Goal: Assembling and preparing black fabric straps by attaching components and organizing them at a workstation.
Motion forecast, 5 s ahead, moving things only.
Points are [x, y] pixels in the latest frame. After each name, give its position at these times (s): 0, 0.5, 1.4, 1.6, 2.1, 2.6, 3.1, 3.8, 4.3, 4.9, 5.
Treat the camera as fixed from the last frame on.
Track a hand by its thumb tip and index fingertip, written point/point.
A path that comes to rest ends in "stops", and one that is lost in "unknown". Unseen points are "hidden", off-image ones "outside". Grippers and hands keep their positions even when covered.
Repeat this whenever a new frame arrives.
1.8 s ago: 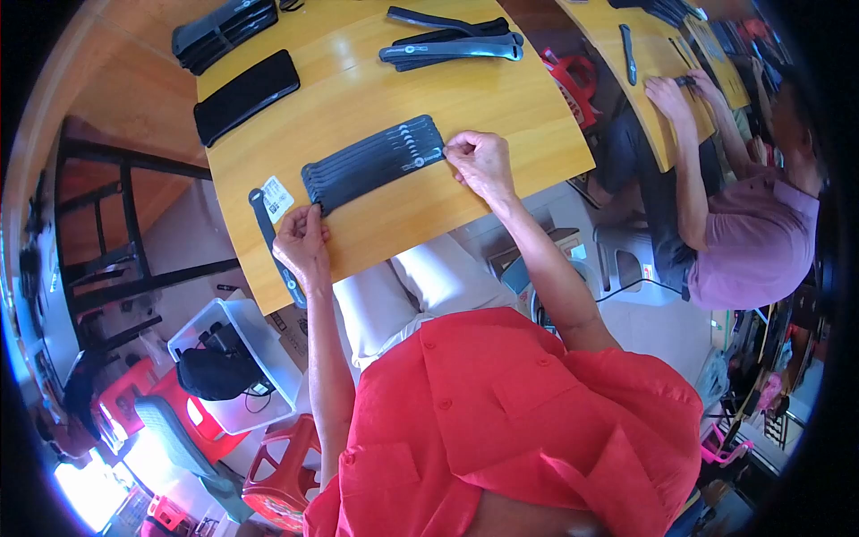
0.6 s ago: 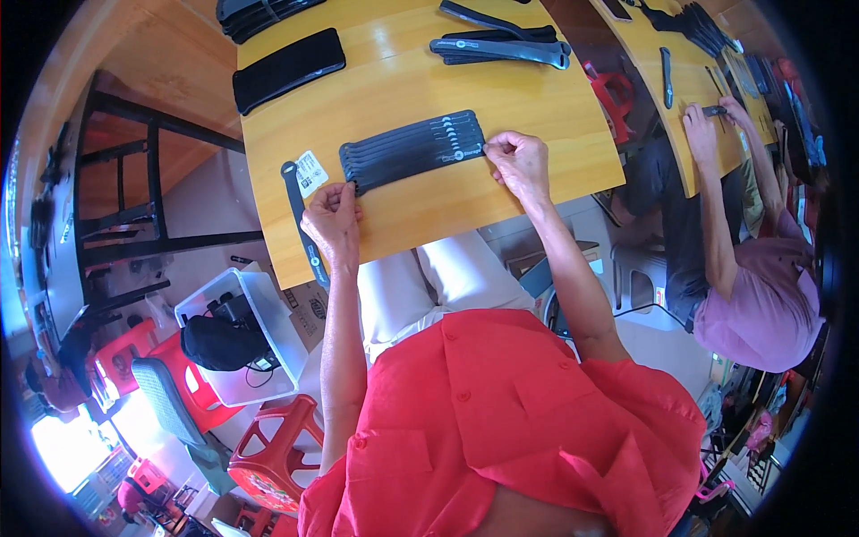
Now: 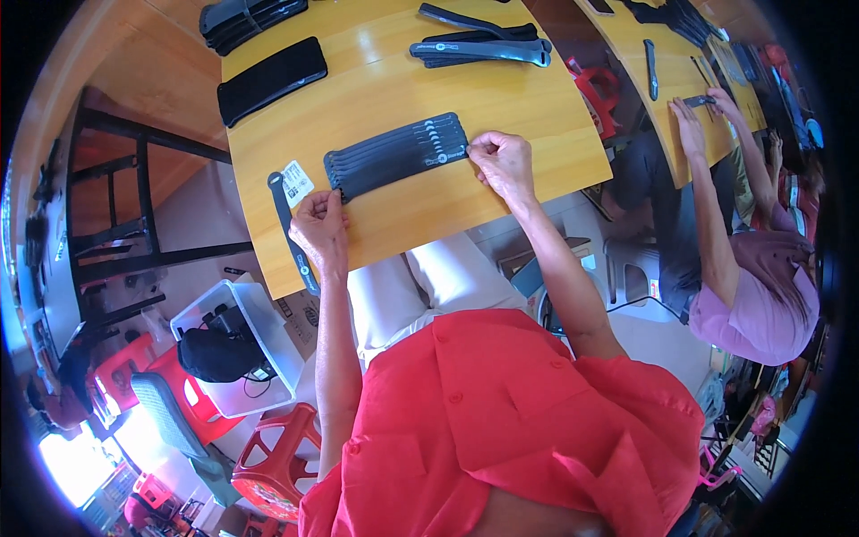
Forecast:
left hand: [335, 191]/[335, 196] [335, 190]/[335, 197] [332, 187]/[329, 197] [330, 187]/[328, 194] [429, 236]/[391, 194] unknown
right hand: [471, 148]/[471, 150] [473, 150]/[471, 152] [472, 148]/[472, 149] [470, 145]/[470, 147] [458, 191]/[465, 161] [438, 203]/[442, 159] [437, 198]/[439, 154] [436, 178]/[439, 127] [465, 118]/[463, 108] [440, 123]/[444, 116] [440, 123]/[444, 116]

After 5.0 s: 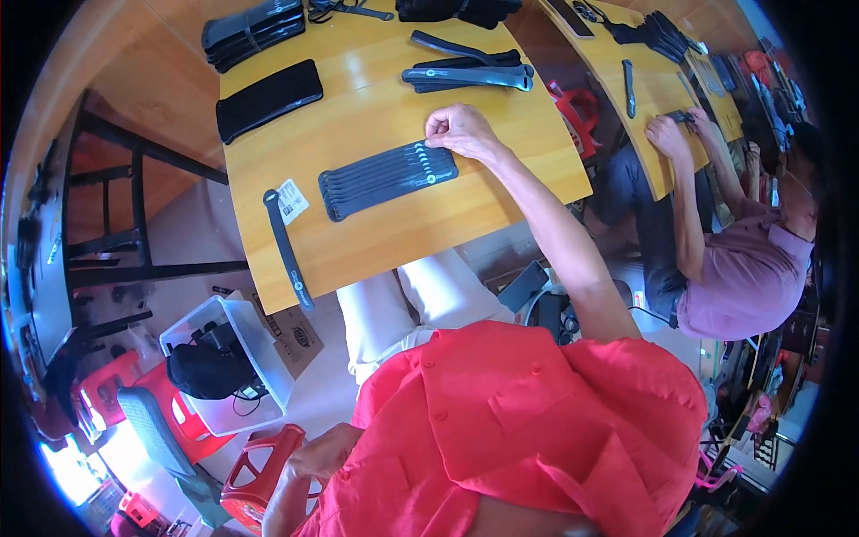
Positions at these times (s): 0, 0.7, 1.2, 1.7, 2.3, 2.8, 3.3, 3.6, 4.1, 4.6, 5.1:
black fabric strap with white logo: [285, 247] [285, 247] [285, 247] [285, 247] [285, 247] [285, 247] [285, 247] [285, 247] [287, 240] [310, 274] [325, 276]
black fabric strap with white logo: hidden hidden hidden hidden hidden hidden hidden hidden [287, 242] [310, 277] [325, 279]
left hand: [363, 447]/[371, 428] [367, 445]/[376, 426] [370, 446]/[381, 425] [372, 446]/[384, 425] [376, 452]/[389, 429] [373, 455]/[386, 436] [370, 446]/[380, 429] [312, 340]/[305, 329] [302, 250]/[278, 246] [305, 267]/[311, 255] [323, 299]/[336, 280]
right hand: [428, 145]/[432, 139] [430, 155]/[434, 138] [432, 157]/[437, 138] [433, 162]/[435, 136] [433, 162]/[434, 136] [433, 162]/[434, 135] [431, 163]/[433, 137] [433, 162]/[435, 135] [437, 172]/[421, 129] [375, 274]/[357, 250] [354, 305]/[336, 301]

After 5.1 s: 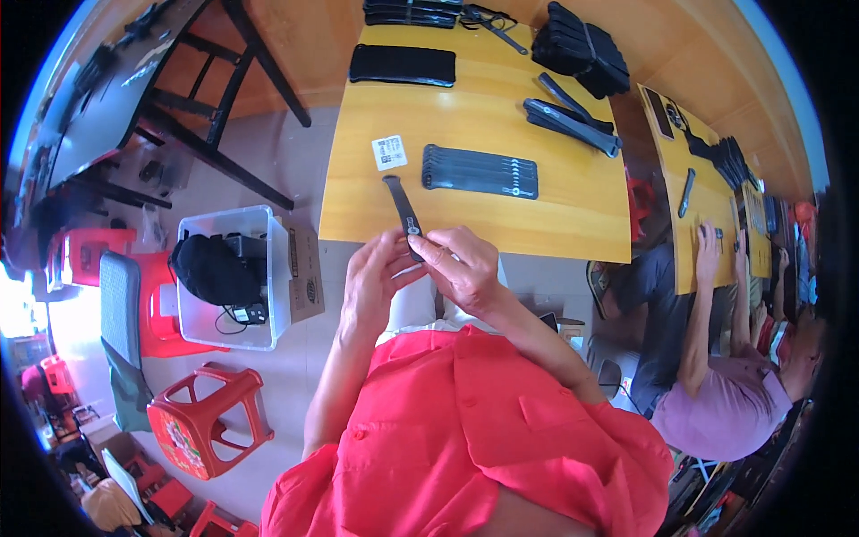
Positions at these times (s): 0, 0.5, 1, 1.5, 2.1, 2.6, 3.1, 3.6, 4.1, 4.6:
black fabric strap with white logo: [408, 220] [381, 228] [379, 241] [386, 235] [403, 230] [387, 233] [382, 233] [379, 237] [368, 247] [372, 246]
black fabric strap with white logo: [408, 222] [381, 229] [380, 242] [386, 236] [403, 231] [387, 234] [382, 234] [379, 238] [368, 248] [372, 247]
left hand: [396, 239]/[412, 231] [395, 260]/[393, 256] [408, 268]/[403, 259] [406, 264]/[403, 255] [407, 259]/[409, 252] [411, 263]/[411, 255] [409, 260]/[410, 256] [411, 259]/[414, 258] [411, 252]/[412, 253] [412, 250]/[412, 254]
right hand: [422, 255]/[415, 242] [417, 276]/[412, 256] [424, 269]/[413, 252] [424, 266]/[415, 252] [428, 262]/[422, 248] [427, 264]/[423, 254] [425, 259]/[419, 251] [425, 261]/[422, 255] [427, 253]/[426, 244] [427, 253]/[424, 248]

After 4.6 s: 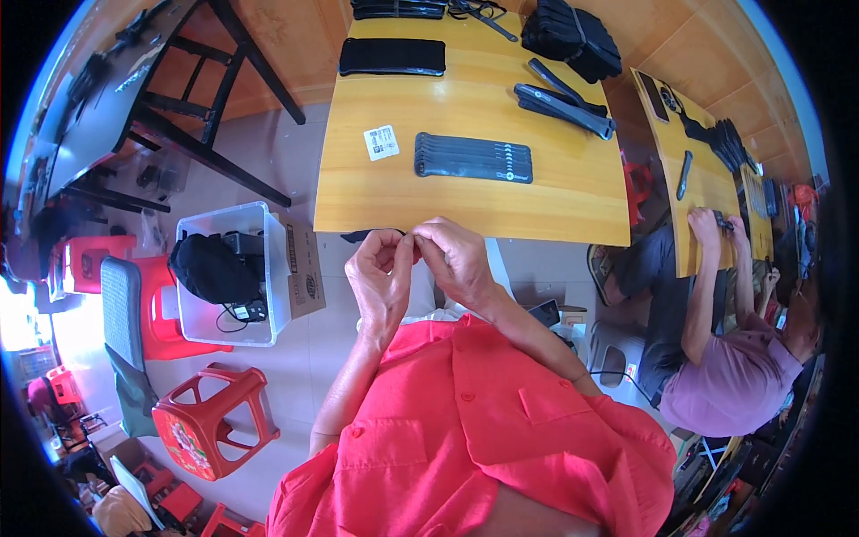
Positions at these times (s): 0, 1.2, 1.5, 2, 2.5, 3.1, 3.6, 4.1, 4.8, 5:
black fabric strap with white logo: [365, 235] [363, 236] [364, 236] [366, 233] [379, 239] [410, 249] [418, 246] [430, 259] [250, 226] [292, 187]
black fabric strap with white logo: [365, 236] [363, 237] [364, 237] [366, 235] [378, 240] [418, 245] [424, 247] [434, 258] [657, 245] [638, 254]
left hand: [405, 238]/[406, 242] [408, 242]/[407, 247] [405, 247]/[403, 249] [411, 236]/[406, 254] [411, 241]/[404, 264] [402, 242]/[410, 275] [409, 248]/[421, 285] [419, 261]/[426, 301] [222, 226]/[225, 268] [251, 200]/[270, 223]
right hand: [420, 240]/[417, 235] [422, 239]/[416, 234] [418, 243]/[415, 239] [420, 233]/[421, 230] [419, 241]/[415, 245] [433, 231]/[425, 248] [422, 250]/[436, 266] [441, 258]/[443, 282] [691, 234]/[685, 250] [671, 238]/[663, 248]

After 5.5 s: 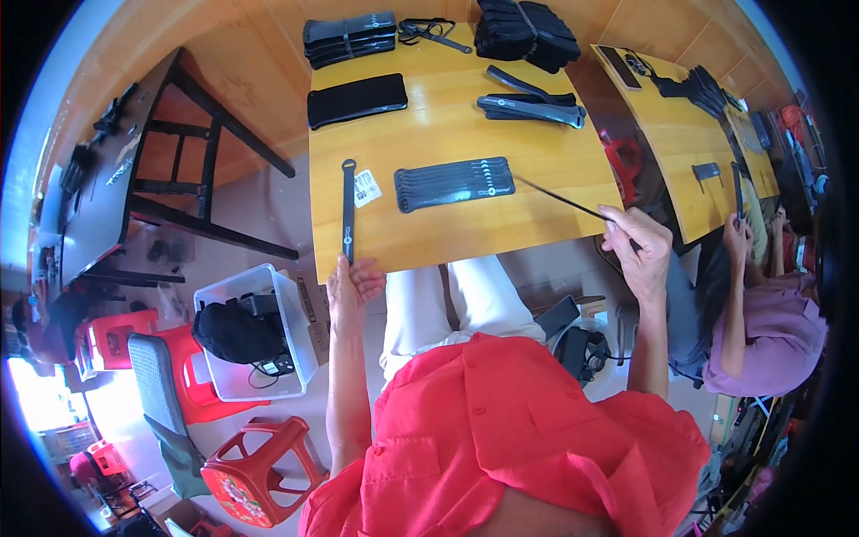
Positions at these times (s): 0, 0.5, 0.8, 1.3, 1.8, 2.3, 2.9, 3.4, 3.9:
black fabric strap with white logo: [577, 205] [543, 283] [486, 289] [472, 249] [462, 213] stops
left hand: [336, 253]/[367, 259] [415, 287]/[406, 272] [485, 308]/[484, 302] [417, 266]/[419, 267] [402, 220]/[402, 220] [400, 214]/[396, 213] stops
right hand: [612, 225]/[606, 212] [558, 286]/[550, 280] [533, 286]/[519, 269] [532, 239]/[530, 237] [519, 205]/[521, 204] [514, 198]/[516, 197] stops

